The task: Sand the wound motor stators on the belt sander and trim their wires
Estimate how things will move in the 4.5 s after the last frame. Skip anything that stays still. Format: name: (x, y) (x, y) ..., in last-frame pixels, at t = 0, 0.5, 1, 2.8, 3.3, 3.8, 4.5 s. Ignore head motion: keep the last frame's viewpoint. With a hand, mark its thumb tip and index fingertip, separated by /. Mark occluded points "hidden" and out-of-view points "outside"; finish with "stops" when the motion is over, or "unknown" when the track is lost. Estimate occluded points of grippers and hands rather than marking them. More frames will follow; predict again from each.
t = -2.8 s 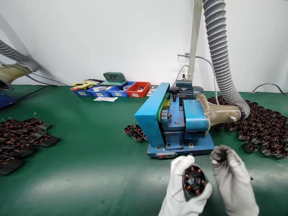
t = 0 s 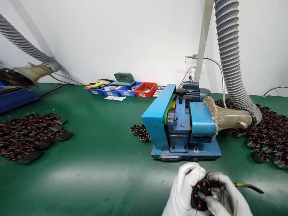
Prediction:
copper-wound motor stator: (202, 195) (202, 206) (206, 208) (186, 201) (65, 170) hidden hidden
copper-wound motor stator: (144, 137) (144, 137) (144, 137) (144, 137) (144, 137) (140, 169) (193, 199)
left hand: (200, 173)/(196, 172) (196, 178)/(201, 184) (210, 200)/(203, 188) (185, 205)/(181, 180) (92, 167)/(68, 160) (141, 173)/(140, 162) (199, 205)/(192, 178)

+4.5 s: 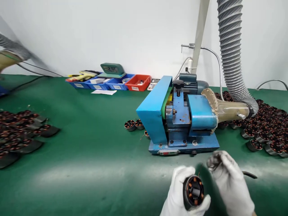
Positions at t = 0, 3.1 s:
copper-wound motor stator: (194, 191) (202, 168)
left hand: (200, 195)/(193, 171) (213, 171)/(195, 152)
right hand: (221, 156)/(217, 157) (222, 159)/(216, 147)

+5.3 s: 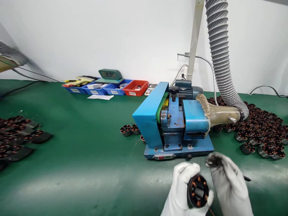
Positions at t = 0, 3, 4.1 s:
copper-wound motor stator: (126, 130) (133, 206) (198, 181)
left hand: (202, 193)/(198, 169) (145, 215)/(131, 182) (203, 182)/(195, 162)
right hand: (223, 162)/(219, 154) (158, 194)/(158, 182) (204, 168)/(203, 160)

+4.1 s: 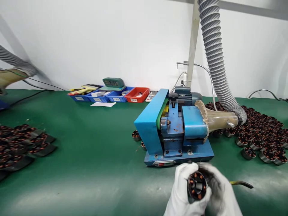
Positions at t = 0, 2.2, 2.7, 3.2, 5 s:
copper-wound motor stator: (197, 186) hidden (195, 156) (197, 150) (201, 197)
right hand: (204, 173)/(203, 165) (214, 167)/(210, 169) (190, 158)/(194, 149) (193, 152)/(194, 147) (211, 172)/(204, 170)

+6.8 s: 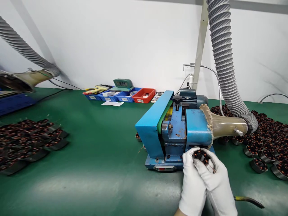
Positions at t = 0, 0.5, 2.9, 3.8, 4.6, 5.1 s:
copper-wound motor stator: hidden hidden (137, 188) (189, 210) (196, 213) (201, 161)
left hand: (197, 156)/(198, 152) (193, 157)/(194, 154) (139, 191)/(142, 187) (194, 215)/(191, 191) (200, 209)/(198, 187) (197, 164)/(197, 154)
right hand: (195, 160)/(198, 150) (193, 164)/(197, 153) (175, 210)/(173, 202) (196, 199)/(192, 185) (233, 169)/(224, 174) (194, 160)/(197, 152)

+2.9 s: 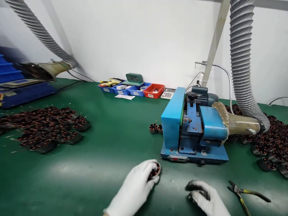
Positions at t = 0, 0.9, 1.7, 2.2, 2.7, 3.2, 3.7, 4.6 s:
copper-wound motor stator: (154, 170) (204, 191) (207, 191) (209, 153) (209, 162) (210, 151) (210, 184) (213, 195)
left hand: (156, 174)/(159, 171) (207, 197)/(207, 175) (217, 190)/(214, 173) (210, 154)/(210, 146) (218, 159)/(212, 148) (216, 151)/(213, 143) (217, 161)/(221, 178) (223, 194)/(225, 172)
right hand: (189, 191)/(186, 186) (213, 182)/(206, 171) (248, 160)/(238, 163) (208, 150)/(210, 144) (208, 156)/(209, 149) (210, 147)/(210, 143) (234, 180)/(236, 175) (232, 168)/(228, 171)

